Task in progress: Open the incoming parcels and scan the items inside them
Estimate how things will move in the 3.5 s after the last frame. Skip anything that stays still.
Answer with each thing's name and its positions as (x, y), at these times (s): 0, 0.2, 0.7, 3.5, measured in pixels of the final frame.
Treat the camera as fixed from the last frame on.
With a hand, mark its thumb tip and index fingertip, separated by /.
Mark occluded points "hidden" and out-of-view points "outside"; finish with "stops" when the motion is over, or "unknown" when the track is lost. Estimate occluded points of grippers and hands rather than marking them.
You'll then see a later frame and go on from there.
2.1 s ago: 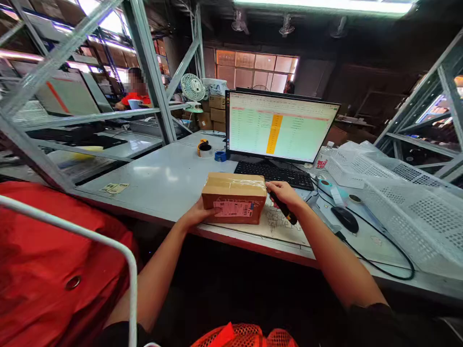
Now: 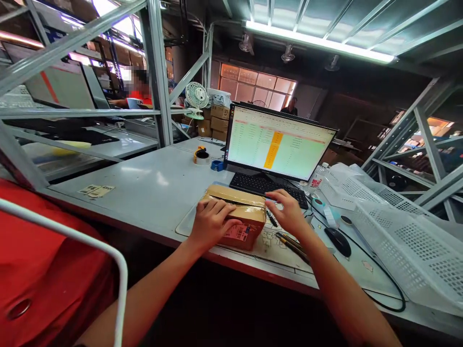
flat white product box: hidden hidden (240, 205) (262, 224)
left hand: (239, 216)/(235, 209) (238, 215)/(235, 209) (242, 216)/(237, 210) (256, 219)/(251, 220)
right hand: (264, 202)/(263, 196) (238, 203)/(242, 198) (242, 185)/(245, 194) (377, 266)/(377, 256)

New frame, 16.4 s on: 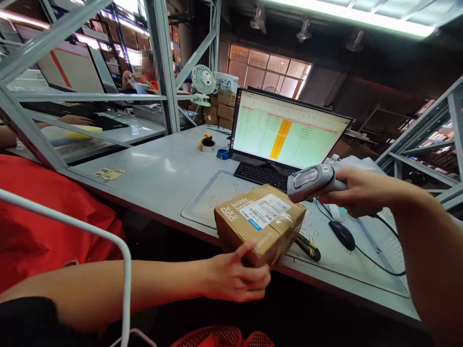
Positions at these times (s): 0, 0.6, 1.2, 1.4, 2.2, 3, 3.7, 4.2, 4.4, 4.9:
yellow and black utility knife: (305, 246) (305, 246) (305, 246) (305, 246) (305, 246) (277, 214) (273, 201) (282, 213) (287, 222) (278, 207)
cardboard parcel printed 'beauty': (260, 226) (204, 191) (204, 193) (204, 192) (208, 191) (221, 197) (222, 197) (224, 192) (224, 194) (226, 196)
grey barcode scanner: hidden (306, 216) (316, 229) stops
left hand: (255, 281)/(259, 282) (169, 178)/(173, 162) (199, 161)/(191, 164) (199, 161)/(192, 163) (190, 162)/(194, 163) (207, 164)/(213, 166) (207, 164)/(211, 165) (197, 164)/(199, 166) (218, 228)/(206, 205) unknown

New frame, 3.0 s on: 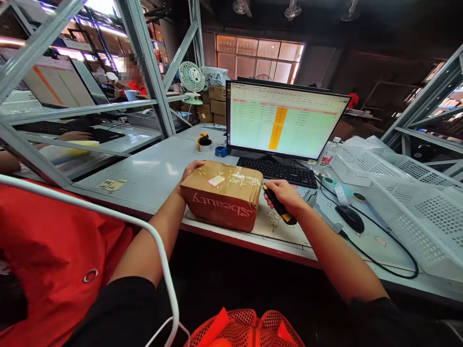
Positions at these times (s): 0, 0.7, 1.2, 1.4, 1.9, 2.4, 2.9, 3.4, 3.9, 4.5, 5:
yellow and black utility knife: (280, 205) (275, 193) (284, 204) (291, 212) (280, 198) (276, 214) (292, 200) (203, 171) (242, 176) (300, 219) (299, 231)
cardboard parcel printed 'beauty': (222, 195) (223, 194) (224, 190) (224, 192) (227, 193) (229, 194) (230, 195) (228, 203) stops
left hand: (204, 163)/(210, 164) (204, 163)/(208, 164) (194, 165)/(197, 166) (222, 225)/(207, 204) unknown
right hand: (262, 181)/(265, 190) (262, 186)/(266, 189) (273, 197)/(276, 198) (279, 199)/(279, 198) (265, 184)/(266, 182) (262, 199)/(262, 193) (280, 195)/(281, 188) (209, 166)/(211, 167) (244, 179)/(244, 180) (294, 216)/(288, 209) (239, 202)/(235, 196)

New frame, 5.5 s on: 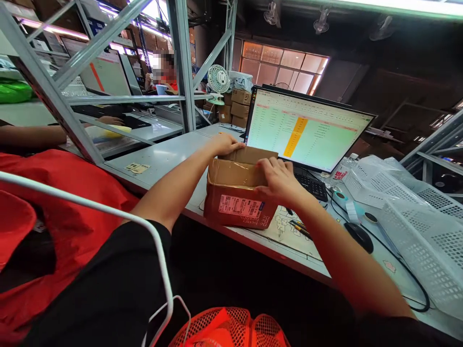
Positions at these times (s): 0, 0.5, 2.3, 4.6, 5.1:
left hand: (245, 147)/(232, 154) (232, 147)/(236, 148) unknown
right hand: (259, 187)/(255, 177) (275, 183)/(263, 189) unknown

